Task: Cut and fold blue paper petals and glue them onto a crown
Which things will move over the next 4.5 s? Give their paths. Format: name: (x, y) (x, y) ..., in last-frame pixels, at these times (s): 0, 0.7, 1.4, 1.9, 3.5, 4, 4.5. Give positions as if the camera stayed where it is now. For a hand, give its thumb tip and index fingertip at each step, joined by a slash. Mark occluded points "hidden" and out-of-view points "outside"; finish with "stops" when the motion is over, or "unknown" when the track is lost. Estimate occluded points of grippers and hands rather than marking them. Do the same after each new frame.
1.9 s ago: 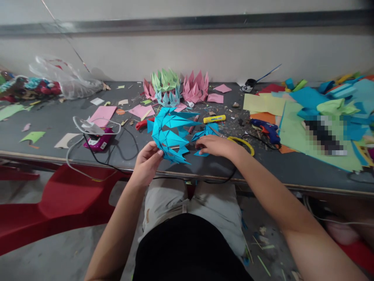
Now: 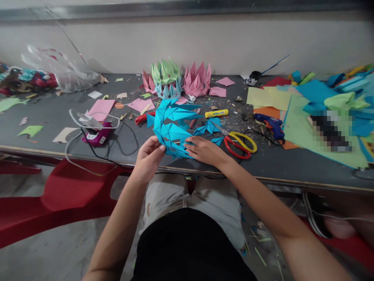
blue paper crown: (173, 129) (174, 130) (176, 131) (178, 133) (194, 150) (201, 152) (203, 151)
left hand: (166, 147)/(164, 142) (167, 148)/(165, 142) (166, 148)/(164, 143) (167, 150)/(166, 143) (176, 156)/(182, 155) (177, 158)/(183, 156) (183, 161)/(186, 156)

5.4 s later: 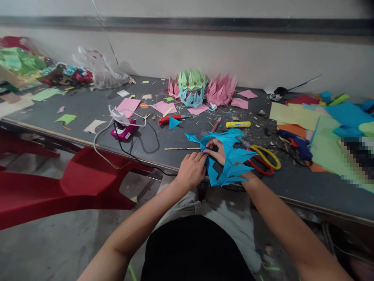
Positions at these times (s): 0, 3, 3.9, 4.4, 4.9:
thin wooden stick: (182, 148) (182, 148) (182, 148) (182, 138) (224, 145)

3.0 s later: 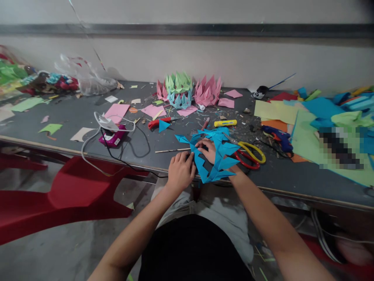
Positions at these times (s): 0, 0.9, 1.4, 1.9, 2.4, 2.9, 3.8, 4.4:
thin wooden stick: (172, 151) (172, 151) (171, 141) (212, 145) (211, 139) (211, 140) stops

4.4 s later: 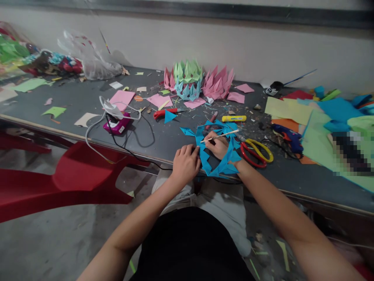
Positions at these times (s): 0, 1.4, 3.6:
left hand: (199, 157)/(199, 147) (199, 157)/(199, 146) (201, 139)/(198, 140)
right hand: (204, 142)/(205, 144) (204, 142)/(206, 144) (204, 134)/(203, 135)

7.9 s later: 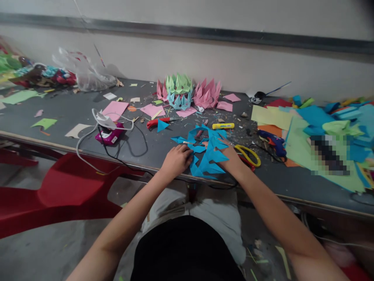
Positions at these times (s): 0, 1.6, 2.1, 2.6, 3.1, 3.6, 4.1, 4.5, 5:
dark blue glue gun: (273, 141) (251, 134) (225, 137) (213, 145) (210, 146) (211, 146) (214, 146) (217, 146) (221, 144)
left hand: (192, 157)/(193, 152) (193, 139)/(192, 136) (190, 138)/(189, 136) stops
right hand: (210, 151)/(207, 154) (254, 138)/(260, 134) (227, 149)/(232, 139) (215, 153)/(218, 145) (218, 152)/(217, 148) (221, 149)/(216, 146) (223, 150)/(223, 144) (226, 149)/(226, 146) (233, 149)/(231, 144)

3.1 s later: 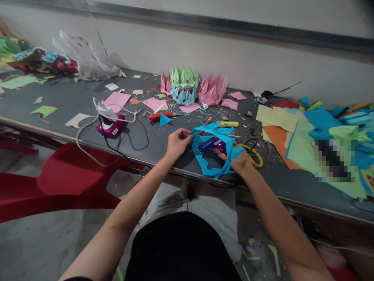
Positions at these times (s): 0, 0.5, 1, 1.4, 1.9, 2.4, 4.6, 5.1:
dark blue glue gun: (213, 144) (214, 144) (217, 144) (219, 144) (224, 142) hidden (274, 140) (274, 140)
right hand: (220, 150)/(219, 146) (223, 147)/(218, 144) (225, 149)/(225, 142) (229, 148)/(229, 145) (236, 147)/(234, 143) unknown

